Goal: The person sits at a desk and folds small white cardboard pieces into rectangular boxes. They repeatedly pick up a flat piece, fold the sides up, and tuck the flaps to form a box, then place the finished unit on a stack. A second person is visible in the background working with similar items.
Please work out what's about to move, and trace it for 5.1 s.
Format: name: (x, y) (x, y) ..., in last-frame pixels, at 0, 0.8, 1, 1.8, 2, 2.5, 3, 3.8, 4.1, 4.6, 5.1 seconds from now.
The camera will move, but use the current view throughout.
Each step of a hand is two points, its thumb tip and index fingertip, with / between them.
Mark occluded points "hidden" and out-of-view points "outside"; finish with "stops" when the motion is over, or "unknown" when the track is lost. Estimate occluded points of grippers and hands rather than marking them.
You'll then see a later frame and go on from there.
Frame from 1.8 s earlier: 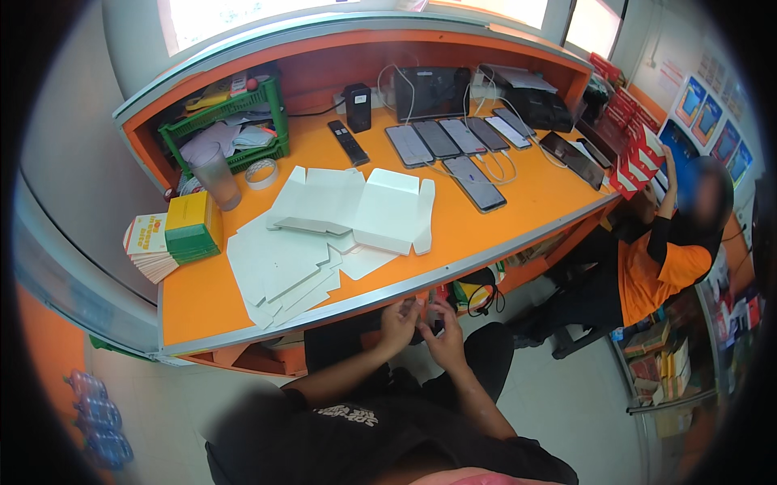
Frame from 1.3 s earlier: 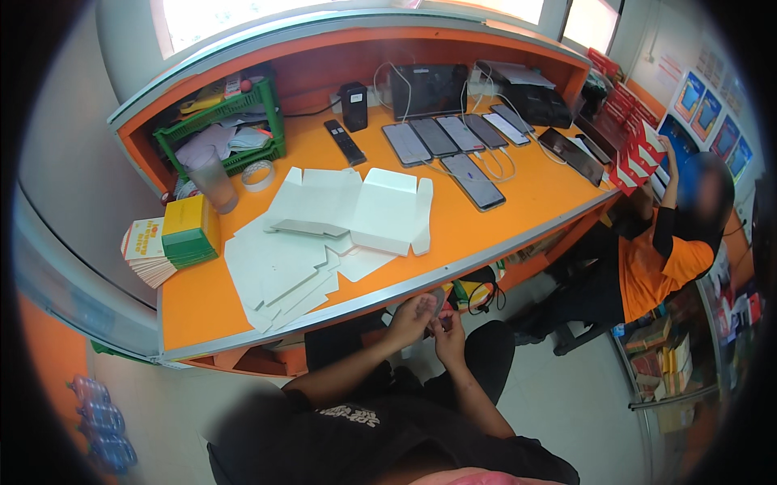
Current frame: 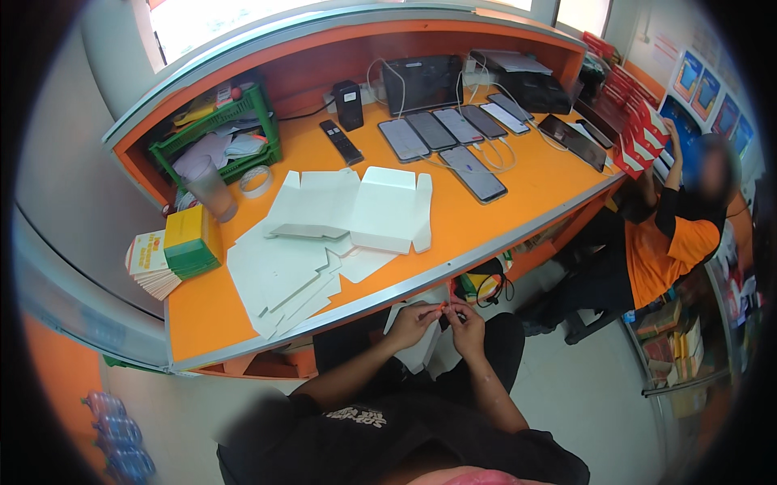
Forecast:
printed cardboard food box: (425, 323) (435, 305) (441, 306) (422, 332) (418, 338) (418, 321) (411, 330) (408, 333) (408, 340) (414, 355) (418, 322)
left hand: (441, 314)/(442, 306) (436, 305)/(441, 299) (437, 315)/(440, 311) (414, 345)/(414, 333) (416, 320)/(415, 319) (413, 311)/(409, 312) (410, 319)/(411, 318) (405, 320)/(409, 319) (406, 327)/(411, 327) (410, 343)/(413, 339) (411, 313)/(415, 308)
right hand: (448, 309)/(448, 308) (439, 325)/(438, 307) (443, 327)/(455, 294) (421, 336)/(419, 321) (432, 324)/(431, 316) (431, 319)/(432, 314) (421, 323)/(423, 319) (416, 325)/(418, 321) (413, 331)/(418, 324) (417, 342)/(413, 344) (421, 322)/(438, 305)

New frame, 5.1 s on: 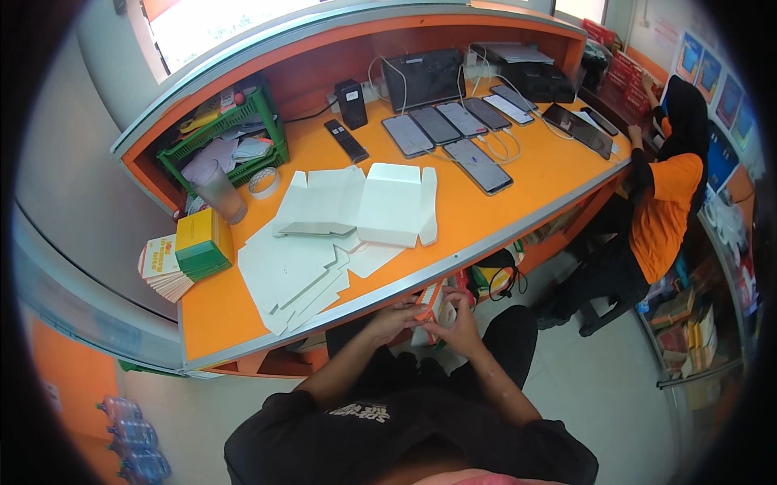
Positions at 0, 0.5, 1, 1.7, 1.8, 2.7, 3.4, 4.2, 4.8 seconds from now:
printed cardboard food box: (430, 315) (429, 315) (435, 328) (434, 326) (435, 326) (435, 313) (438, 311) (449, 307) (442, 315)
left hand: (422, 306)/(427, 302) (425, 292)/(425, 286) (440, 302)/(439, 297) (441, 300)/(443, 290) (442, 300)/(444, 290) (437, 289)/(434, 284) (445, 310)/(445, 304) (445, 288)/(450, 293) (445, 299)/(444, 295)
right hand: (432, 316)/(449, 298) (436, 310)/(444, 301) (450, 302)/(450, 295) (449, 299)/(449, 289) (448, 299)/(448, 289) (438, 315)/(451, 310) (451, 304)/(458, 297) (453, 317)/(460, 303) (464, 306)/(463, 302)

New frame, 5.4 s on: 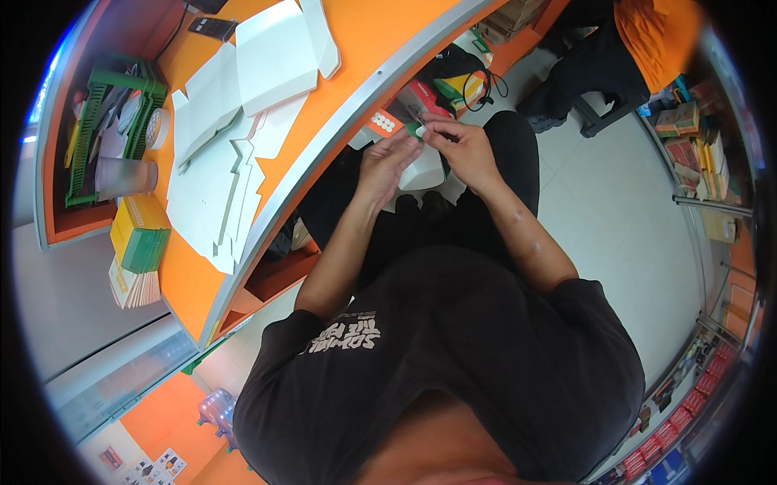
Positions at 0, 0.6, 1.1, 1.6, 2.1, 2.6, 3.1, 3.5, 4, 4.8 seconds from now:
printed cardboard food box: (409, 148) (403, 154) (419, 153) (429, 172) (422, 185) (432, 186) (435, 172) (223, 296) (105, 379) (112, 333)
left hand: (411, 141)/(414, 130) (423, 149)/(427, 141) (437, 181)/(432, 180) (383, 128)/(406, 130) (389, 123)/(412, 125) (412, 122)/(425, 146) (324, 193)/(345, 191) (115, 325)/(169, 250) (90, 273)/(94, 265) (127, 266)/(119, 261)
right hand: (427, 137)/(423, 127) (433, 150)/(432, 152) (420, 152)/(420, 139) (436, 135)/(424, 134) (450, 111)/(438, 125) (471, 124)/(468, 142) (478, 133)/(440, 126) (321, 305)/(218, 221) (136, 243)/(96, 206) (153, 252)/(119, 227)

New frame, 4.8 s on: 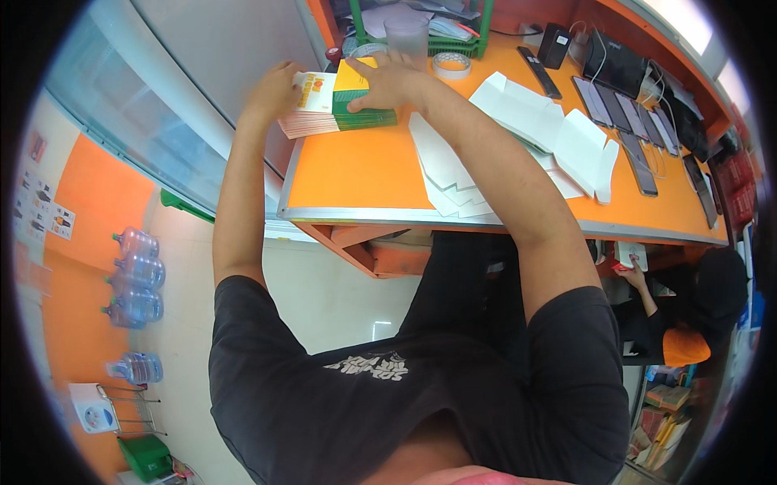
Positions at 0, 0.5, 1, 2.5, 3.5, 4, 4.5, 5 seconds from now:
printed cardboard food box: (330, 87) (337, 97) (363, 92) stops
translucent plastic cup: (408, 40) (408, 40) (396, 41) (636, 389) (684, 386) (688, 337) (634, 321) (458, 73)
left hand: (303, 82)/(298, 70) (324, 105)/(330, 91) (339, 68)/(334, 78) (370, 62)/(358, 77) (367, 67)/(353, 78) (365, 68)/(341, 83) (361, 69)/(346, 86) (365, 70)/(348, 81)
right hand: (352, 110)/(350, 59) (349, 116)/(347, 64) (361, 57)/(394, 16) (559, 424)/(673, 395) unknown

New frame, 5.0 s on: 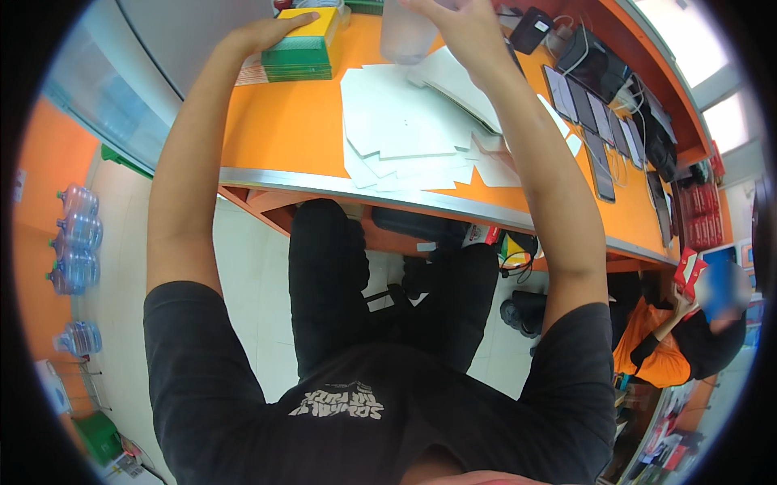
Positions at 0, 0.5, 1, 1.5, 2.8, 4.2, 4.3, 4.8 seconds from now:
printed cardboard food box: (474, 95) (474, 95) (498, 122) (466, 128) (485, 65) (500, 97) (508, 100) (510, 103)
translucent plastic cup: (410, 27) (384, 14) (370, 1) stops
left hand: (314, 20)/(297, 31) (333, 18)/(318, 25) outside (444, 113)/(434, 110) (464, 35)/(457, 26) (453, 71)/(458, 49) (466, 75)/(473, 51) (470, 47)/(470, 44)
right hand: outside (392, 2)/outside (477, 109)/(476, 106) (489, 117)/(480, 120) (501, 62)/(505, 51) (510, 89)/(516, 86) (516, 88)/(521, 86) (527, 94)/(538, 94)

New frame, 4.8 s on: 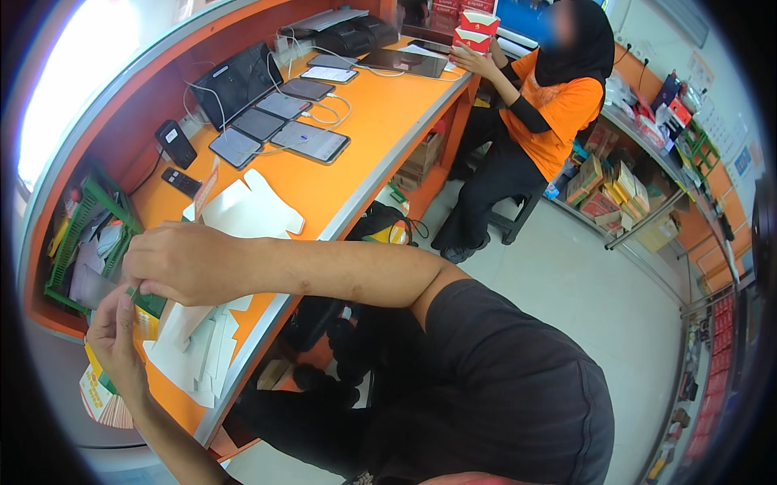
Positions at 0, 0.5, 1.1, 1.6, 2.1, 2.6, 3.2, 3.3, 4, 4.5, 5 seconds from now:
printed cardboard food box: (158, 301) (165, 304) (169, 331) (185, 312) (191, 329) (146, 302) (341, 391) (378, 414) (309, 377) (303, 367) (305, 361)
left hand: (123, 299)/(127, 284) (141, 304)/(144, 293) (142, 324)/(144, 315) (165, 303)/(167, 296) (155, 336)/(159, 335) (124, 348)/(100, 319) (280, 483)/(229, 429) (320, 469)/(288, 441) (323, 389)/(316, 380) (315, 373)/(309, 368) (326, 369)/(321, 361)
right hand: (148, 293)/(148, 282) (160, 296)/(162, 282) (170, 312)/(167, 303) (188, 292)/(179, 284) (187, 333)/(170, 308) (132, 288)/(119, 263) (402, 360)/(355, 301) (425, 387)/(395, 355) (342, 386)/(345, 376) (331, 373)/(328, 365) (332, 362)/(327, 357)

